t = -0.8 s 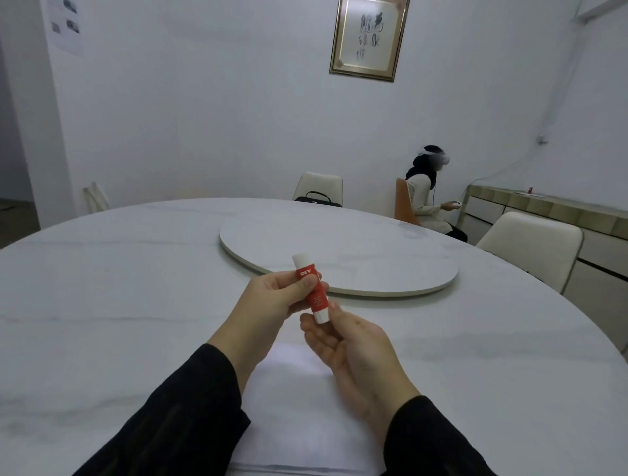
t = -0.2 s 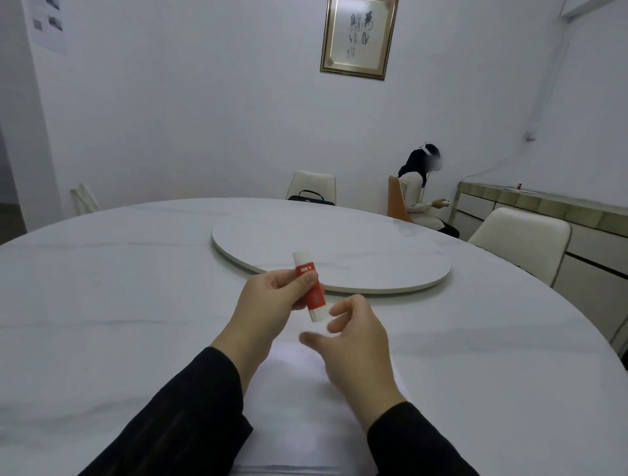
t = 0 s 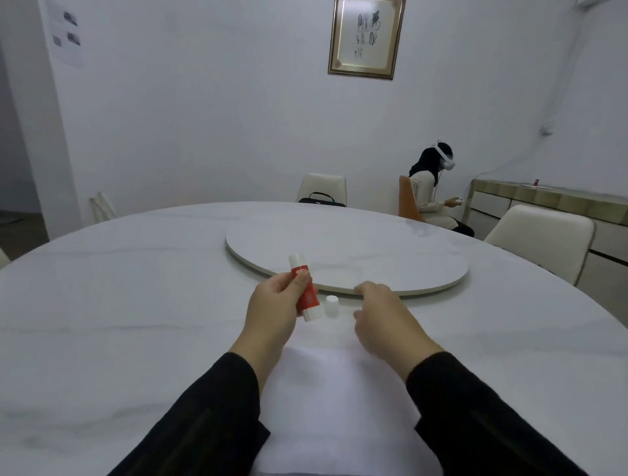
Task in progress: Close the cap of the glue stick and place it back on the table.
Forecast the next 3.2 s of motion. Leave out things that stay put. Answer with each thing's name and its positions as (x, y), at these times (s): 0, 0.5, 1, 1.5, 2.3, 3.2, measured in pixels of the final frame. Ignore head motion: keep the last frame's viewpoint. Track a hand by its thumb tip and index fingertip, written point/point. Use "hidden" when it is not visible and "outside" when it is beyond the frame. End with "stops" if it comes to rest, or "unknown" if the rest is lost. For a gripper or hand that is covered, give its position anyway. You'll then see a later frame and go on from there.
red and white glue stick: (305, 288) (311, 299) (327, 307) (329, 310) (330, 315) (328, 310)
white glue stick cap: (332, 305) (344, 296) (336, 271) (333, 272) (336, 280) (332, 275)
left hand: (303, 270)/(313, 279) (306, 281)/(325, 288) (323, 286)/(348, 298) (325, 290)/(349, 305) (326, 295)/(349, 307) (324, 287)/(341, 295)
right hand: (363, 307)/(356, 283) (344, 289)/(343, 273) (324, 270)/(328, 261) (323, 272)/(334, 266) (326, 277)/(328, 268) (326, 282)/(328, 259)

